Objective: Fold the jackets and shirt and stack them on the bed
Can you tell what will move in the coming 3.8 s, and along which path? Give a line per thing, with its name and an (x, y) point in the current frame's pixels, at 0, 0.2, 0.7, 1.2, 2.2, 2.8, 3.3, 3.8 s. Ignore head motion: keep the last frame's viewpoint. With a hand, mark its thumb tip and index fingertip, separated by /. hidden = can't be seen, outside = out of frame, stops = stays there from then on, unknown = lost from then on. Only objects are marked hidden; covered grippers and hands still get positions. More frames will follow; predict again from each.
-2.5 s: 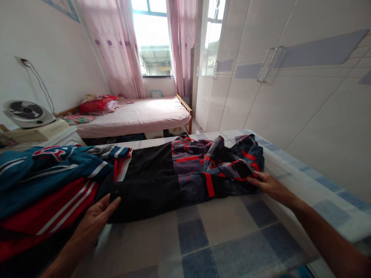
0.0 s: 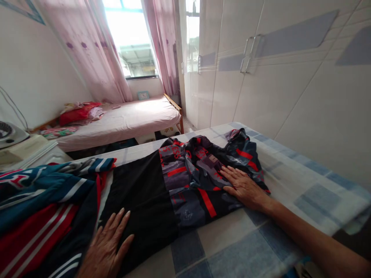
black and gray jacket with red lettering: (177, 192) (178, 191) (188, 189) (185, 189) (178, 196) (179, 192) (184, 190) (182, 189)
left hand: (130, 237)/(131, 214) (130, 229)/(131, 213) (201, 147)/(199, 135) (167, 163)/(169, 157) (119, 217)/(121, 203) (145, 226)/(146, 205) (123, 169)/(130, 164) (130, 166)/(133, 163)
right hand: (222, 189)/(217, 173) (224, 187)/(220, 172) (224, 188)/(219, 172) (224, 188)/(220, 171) (232, 191)/(227, 190) (207, 200)/(203, 183) (203, 143)/(205, 140) (197, 143)/(196, 143)

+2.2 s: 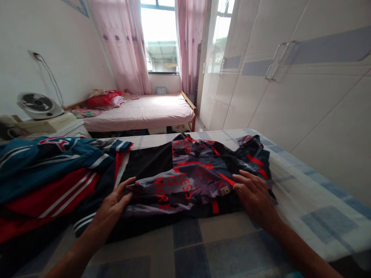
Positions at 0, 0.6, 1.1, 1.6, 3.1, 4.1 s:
left hand: (134, 191)/(135, 180) (152, 205)/(154, 188) (138, 154)/(144, 150) (145, 152)/(147, 151) unknown
right hand: (237, 192)/(232, 191) (212, 195)/(209, 180) (215, 144)/(216, 141) (209, 142)/(207, 142) (208, 131)/(205, 129) (238, 154)/(230, 150)

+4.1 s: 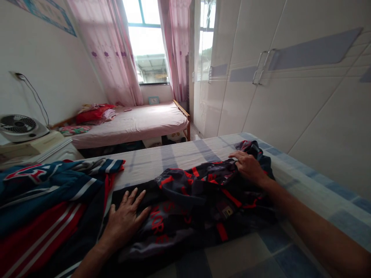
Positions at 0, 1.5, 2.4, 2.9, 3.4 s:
black and gray jacket with red lettering: (191, 205) (183, 209) (183, 208) (192, 203) (193, 202)
left hand: (144, 208)/(145, 194) (114, 204)/(114, 189) (134, 218)/(130, 198) (157, 225)/(155, 203) (156, 226)/(155, 204)
right hand: (238, 162)/(229, 159) (214, 160)/(217, 170) (190, 196)/(185, 181) (251, 146)/(250, 142) unknown

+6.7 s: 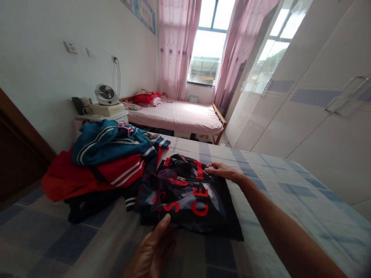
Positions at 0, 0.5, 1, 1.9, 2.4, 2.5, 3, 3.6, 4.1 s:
black and gray jacket with red lettering: (188, 197) (212, 189) (215, 205) (213, 206) (214, 204) (213, 205) (211, 206) (209, 205) (212, 202)
left hand: (167, 216)/(169, 213) (184, 163)/(186, 163) (190, 168)/(186, 168) (195, 162)/(193, 163) (206, 205)/(208, 184) (204, 215)/(205, 192) (218, 158)/(218, 160) (218, 160)/(215, 157) (216, 154)/(215, 152)
right hand: (206, 168)/(208, 171) (246, 180)/(238, 183) (251, 185)/(251, 185) (228, 166)/(222, 162) (219, 175)/(218, 164) (215, 179)/(215, 169) (234, 177)/(231, 176) (235, 177)/(231, 178) (239, 176)/(236, 169)

